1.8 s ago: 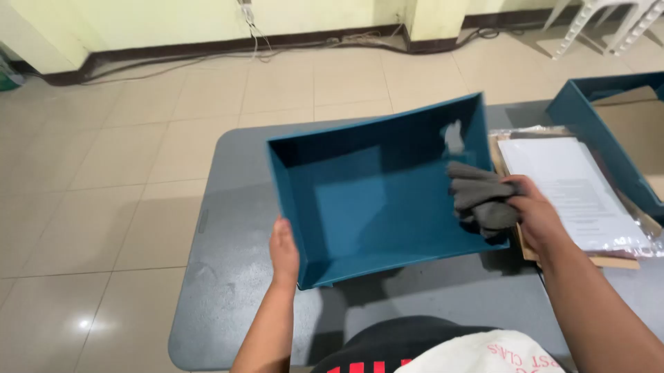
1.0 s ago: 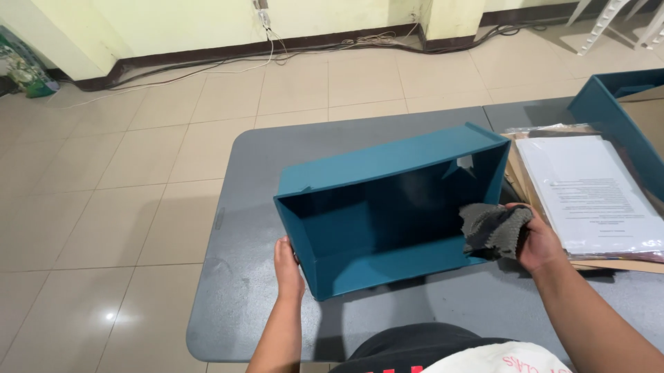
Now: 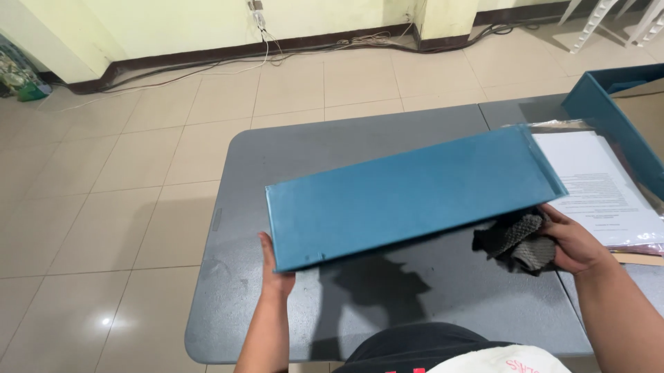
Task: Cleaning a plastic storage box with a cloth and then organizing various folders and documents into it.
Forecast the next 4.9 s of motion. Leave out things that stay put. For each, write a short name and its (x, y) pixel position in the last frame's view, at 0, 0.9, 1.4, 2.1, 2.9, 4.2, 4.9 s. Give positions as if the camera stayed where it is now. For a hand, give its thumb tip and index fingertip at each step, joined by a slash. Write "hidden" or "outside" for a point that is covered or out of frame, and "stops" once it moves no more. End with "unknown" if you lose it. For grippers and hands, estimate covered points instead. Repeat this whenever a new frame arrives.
teal plastic storage box with a broken hole: (410, 200) (394, 244) (394, 242) (387, 244) (361, 208) (382, 173) (358, 179)
grey and black cleaning cloth: (516, 240) (504, 264) (503, 217) (421, 182) (486, 270) (506, 272) (506, 272)
small teal plastic fragment: hidden hidden hidden hidden (465, 193) (471, 209) (442, 197)
left hand: (258, 235)/(287, 220) (305, 240)/(307, 235) (324, 249)/(321, 234) (325, 246)/(312, 230) (449, 232)/(443, 208) (479, 231)/(481, 224) (416, 249)/(390, 214)
right hand: (536, 225)/(522, 200) (493, 252)/(479, 239) (524, 201)/(524, 183) (405, 207)/(402, 184) (479, 258)/(479, 248) (464, 217)/(460, 214) (445, 204)/(435, 195)

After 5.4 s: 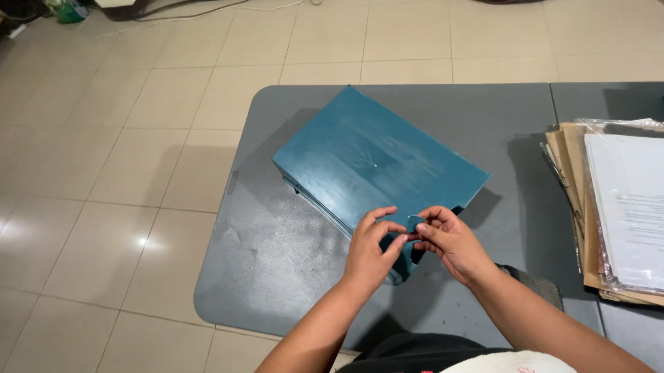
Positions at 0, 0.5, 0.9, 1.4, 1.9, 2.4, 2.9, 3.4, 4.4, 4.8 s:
teal plastic storage box with a broken hole: (376, 174) (376, 174) (368, 183) (363, 184) (369, 178) (421, 178) (421, 176) (396, 177) (408, 178) (430, 177)
grey and black cleaning cloth: (531, 287) (531, 287) (531, 287) (531, 287) (531, 287) (492, 296) (501, 289) (486, 237) (495, 247) (540, 232)
small teal plastic fragment: (413, 224) (392, 244) (410, 87) (343, 52) (321, 40) stops
left hand: (405, 238)/(400, 232) (388, 250)/(393, 246) (381, 259)/(383, 255) (377, 271)/(376, 268) (383, 265)/(368, 252) (384, 244)/(364, 221) (432, 252)/(408, 216) (354, 221)/(360, 211) (361, 230)/(357, 214) (366, 222)/(350, 188)
right hand: (423, 224)/(420, 218) (420, 237)/(415, 235) (473, 202)/(457, 189) (424, 230)/(418, 222) (443, 232)/(456, 204) (480, 293)/(488, 266) (526, 300)/(516, 278) (501, 247)/(510, 224) (470, 252)/(510, 235) (519, 242)/(547, 222)

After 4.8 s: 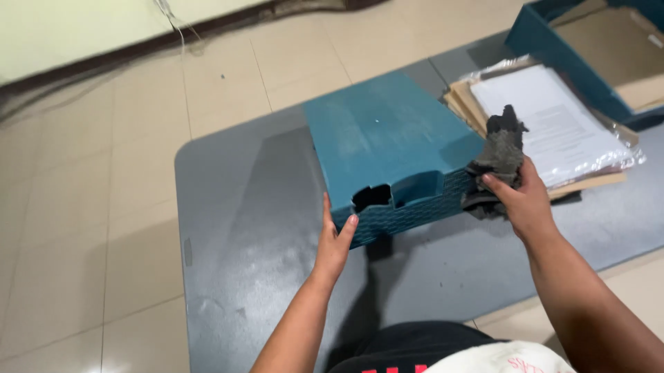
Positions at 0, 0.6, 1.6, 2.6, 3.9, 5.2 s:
teal plastic storage box with a broken hole: (392, 155) (430, 171) (407, 177) (390, 172) stops
grey and black cleaning cloth: (496, 166) (577, 154) (529, 224) (267, 265) (256, 128) (248, 216)
left hand: (356, 216)/(325, 194) (395, 225)/(357, 190) (383, 245)/(377, 247) (265, 250)/(271, 242) (280, 166)/(270, 152) (271, 250)/(253, 233)
right hand: (487, 178)/(499, 153) (542, 163)/(551, 138) (509, 232)/(536, 191) (335, 245)/(344, 207) (272, 181)/(268, 165) (267, 267)/(257, 247)

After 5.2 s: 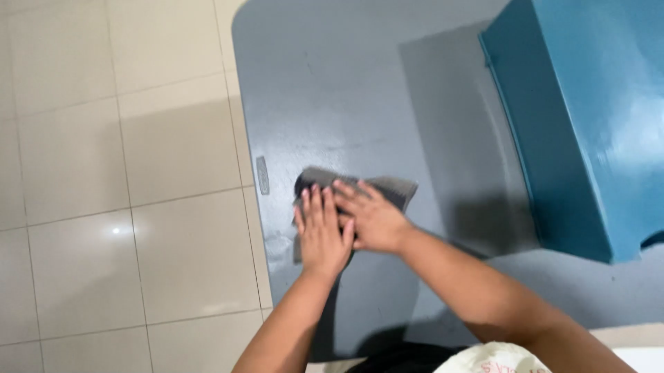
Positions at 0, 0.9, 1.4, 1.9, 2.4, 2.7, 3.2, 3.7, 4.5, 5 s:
teal plastic storage box with a broken hole: (586, 124) (586, 124) (586, 124) (586, 124) (586, 124) (586, 124) (607, 90) (592, 90) (546, 87) (560, 133)
grey and black cleaning cloth: (351, 205) (438, 192) (328, 251) (345, 268) (576, 290) (663, 235) (658, 218) (646, 226) (626, 264) outside
left hand: (351, 218)/(325, 188) (439, 214)/(435, 174) (321, 274)/(298, 241) (352, 290)/(333, 251) (543, 287)/(540, 261) (492, 245)/(493, 243) (546, 226)/(512, 189) (512, 227)/(482, 184) (433, 230)/(422, 197) (409, 216)/(415, 196)
right hand: (345, 242)/(330, 209) (415, 225)/(416, 189) (311, 290)/(298, 259) (337, 302)/(329, 271) (541, 302)/(543, 276) outside outside (662, 225)/outside outside outside

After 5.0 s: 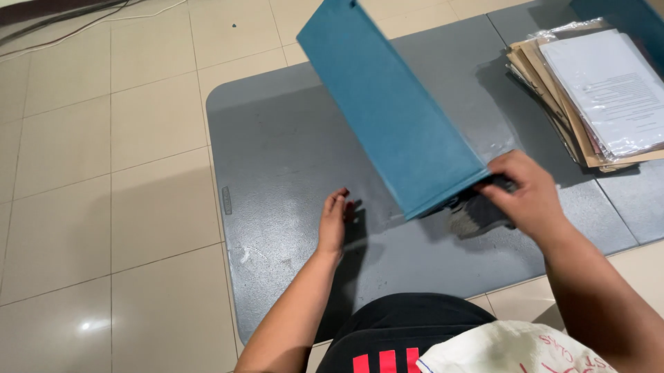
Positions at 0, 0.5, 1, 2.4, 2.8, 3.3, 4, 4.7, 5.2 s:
teal plastic storage box with a broken hole: (392, 114) (391, 162) (412, 171) (431, 163) (429, 163) (428, 161) (427, 174) (427, 165) (432, 149)
grey and black cleaning cloth: (479, 212) (441, 265) (467, 171) (421, 156) (377, 162) (375, 156) (427, 241) (379, 231) (396, 184)
left hand: (341, 198)/(347, 190) (365, 205)/(332, 177) (373, 222)/(350, 193) (383, 156)/(355, 136) (382, 159)/(354, 141) (385, 154)/(350, 137) (384, 164)/(355, 143) (363, 136)/(374, 108) (374, 194)/(380, 167)
right hand: (483, 187)/(486, 173) (407, 269)/(412, 260) (494, 145)/(483, 132) (402, 143)/(400, 120) (362, 153)/(345, 138) (367, 152)/(342, 138) (420, 244)/(401, 244) (378, 233)/(367, 235) (394, 173)/(374, 148)

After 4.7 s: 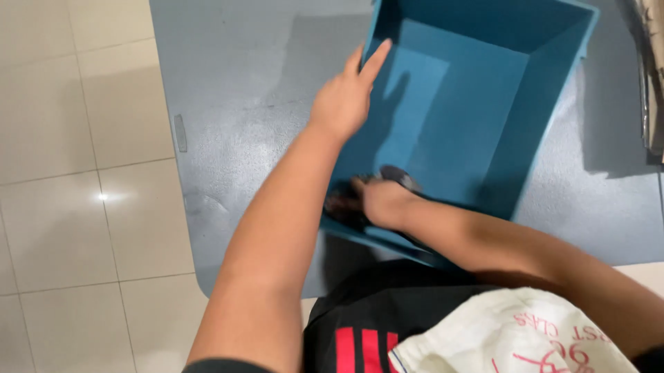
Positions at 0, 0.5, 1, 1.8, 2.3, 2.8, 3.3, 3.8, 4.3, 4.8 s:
teal plastic storage box with a broken hole: (451, 124) (461, 98) (434, 149) (422, 125) (418, 124) (438, 140) (445, 165) (428, 179) (433, 129) (482, 128)
grey and black cleaning cloth: (373, 197) (405, 143) (373, 161) (360, 118) (363, 115) (442, 139) (595, 173) (637, 179) (663, 217) (613, 213)
left hand: (364, 89)/(386, 44) (367, 174)/(381, 137) (316, 105)/(311, 117) (317, 97)/(308, 105) (315, 95)/(308, 104) (320, 91)/(317, 101) (305, 140)/(273, 109) (509, 294)/(507, 252) (502, 233)/(531, 175) (475, 253)/(462, 221)
right hand: (371, 202)/(360, 198) (405, 129)/(385, 88) (372, 165)/(359, 128) (345, 96)/(352, 63) (352, 106)/(349, 74) (454, 130)/(458, 86) (624, 153)/(602, 130) (658, 148)/(630, 129) outside/(647, 164) (629, 177)/(603, 163)

